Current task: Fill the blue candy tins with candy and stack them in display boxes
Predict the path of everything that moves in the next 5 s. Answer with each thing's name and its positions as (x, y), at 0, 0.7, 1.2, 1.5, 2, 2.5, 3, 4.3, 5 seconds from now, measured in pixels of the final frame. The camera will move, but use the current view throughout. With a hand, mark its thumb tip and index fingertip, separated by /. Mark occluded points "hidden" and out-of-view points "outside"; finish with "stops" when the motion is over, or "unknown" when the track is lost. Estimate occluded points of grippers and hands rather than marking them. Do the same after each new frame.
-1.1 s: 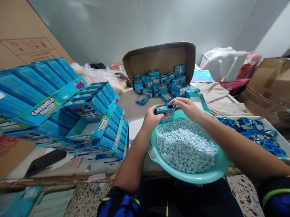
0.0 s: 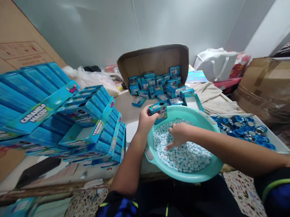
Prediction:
blue candy tin: (159, 112) (161, 114) (161, 115) (161, 115) (162, 113) (167, 117) (171, 122) stops
handful of white and blue candies: hidden hidden hidden hidden (169, 129) (178, 108) (178, 109) (176, 111) (176, 111)
left hand: (160, 115)/(157, 106) (161, 117)/(160, 109) (162, 118)/(161, 110) (162, 118)/(161, 109) (162, 118)/(161, 109) (170, 124)/(169, 115) (173, 130)/(174, 119) (173, 129)/(173, 119) (172, 127)/(172, 118)
right hand: (167, 151)/(170, 132) (182, 165)/(165, 142) unknown

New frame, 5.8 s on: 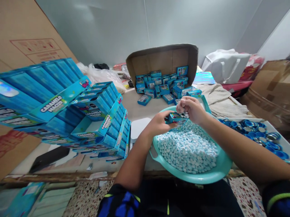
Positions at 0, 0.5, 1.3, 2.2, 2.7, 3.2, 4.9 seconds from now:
blue candy tin: (175, 118) (176, 118) (172, 113) (166, 109) (164, 106) (152, 102) (137, 126)
black smartphone: (49, 159) (49, 159) (49, 159) (49, 159) (49, 159) (49, 159) (40, 174)
left hand: (177, 125)/(178, 116) (178, 125)/(178, 114) (175, 117)/(172, 106) (170, 113)/(167, 104) (168, 110)/(164, 101) (157, 103)/(153, 101) (71, 152)/(56, 158)
right hand: (180, 101)/(185, 107) (180, 101)/(184, 107) (181, 100)/(180, 104) (172, 110)/(169, 104) (177, 102)/(174, 96) (170, 143)/(169, 136) (171, 138)/(170, 137)

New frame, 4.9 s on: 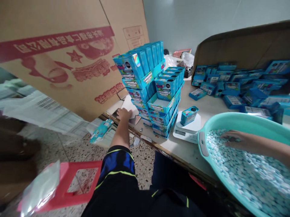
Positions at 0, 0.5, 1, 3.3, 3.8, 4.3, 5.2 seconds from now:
black smartphone: (119, 115) (109, 126) (87, 148) (229, 100) (230, 103) (224, 108) (223, 109)
left hand: (132, 111)/(124, 111) (122, 106)/(116, 106) (94, 146)/(91, 140) (234, 102)/(229, 88) (219, 88)/(226, 92) unknown
right hand: (222, 142)/(218, 140) (225, 145)/(219, 139) (223, 139)/(220, 135) (236, 114)/(238, 113) (228, 123)/(228, 120) (223, 132)/(220, 121) (221, 130)/(221, 123)

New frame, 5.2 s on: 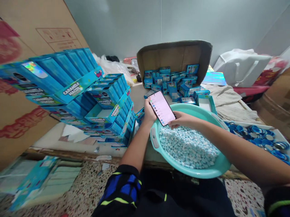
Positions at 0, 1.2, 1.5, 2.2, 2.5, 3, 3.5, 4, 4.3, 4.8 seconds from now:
left hand: (150, 95)/(154, 97) (155, 93)/(152, 96) (162, 100)/(159, 93) (164, 100)/(162, 96) (164, 101)/(163, 97) (169, 105)/(166, 99) (161, 103)/(164, 97) (158, 95)/(163, 96) stops
right hand: (166, 125)/(166, 119) (170, 105)/(170, 113) (176, 99)/(175, 108) (172, 102)/(171, 112) (172, 102)/(170, 115) (172, 103)/(170, 116) (171, 106)/(169, 119) (170, 106)/(169, 120) (171, 106)/(168, 119) (169, 108)/(169, 121)

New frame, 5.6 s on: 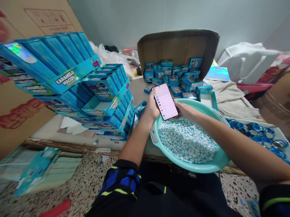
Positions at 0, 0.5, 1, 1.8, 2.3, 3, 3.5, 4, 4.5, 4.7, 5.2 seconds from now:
left hand: (157, 88)/(164, 88) (163, 95)/(166, 91) (164, 95)/(166, 92) (162, 95)/(167, 91) (160, 89)/(166, 90) (166, 103)/(168, 95) (164, 100)/(167, 92) (163, 98)/(167, 90) (166, 103)/(168, 93) stops
right hand: (172, 101)/(168, 111) (181, 93)/(176, 100) (182, 93)/(177, 97) (176, 103)/(173, 105) unknown

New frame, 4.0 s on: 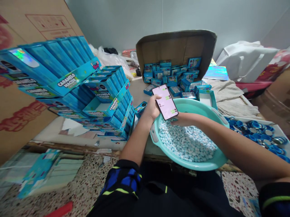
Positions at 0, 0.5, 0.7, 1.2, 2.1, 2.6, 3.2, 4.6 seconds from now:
left hand: (162, 98)/(166, 90) (165, 103)/(168, 93) (165, 104)/(167, 94) (166, 104)/(168, 94) (163, 98)/(165, 92) (154, 86)/(165, 89) stops
right hand: (170, 124)/(165, 113) (171, 124)/(166, 112) (171, 124)/(165, 113) (172, 125)/(166, 118) (172, 125)/(168, 120) (172, 125)/(169, 123) (174, 128)/(172, 124) (174, 128)/(173, 126)

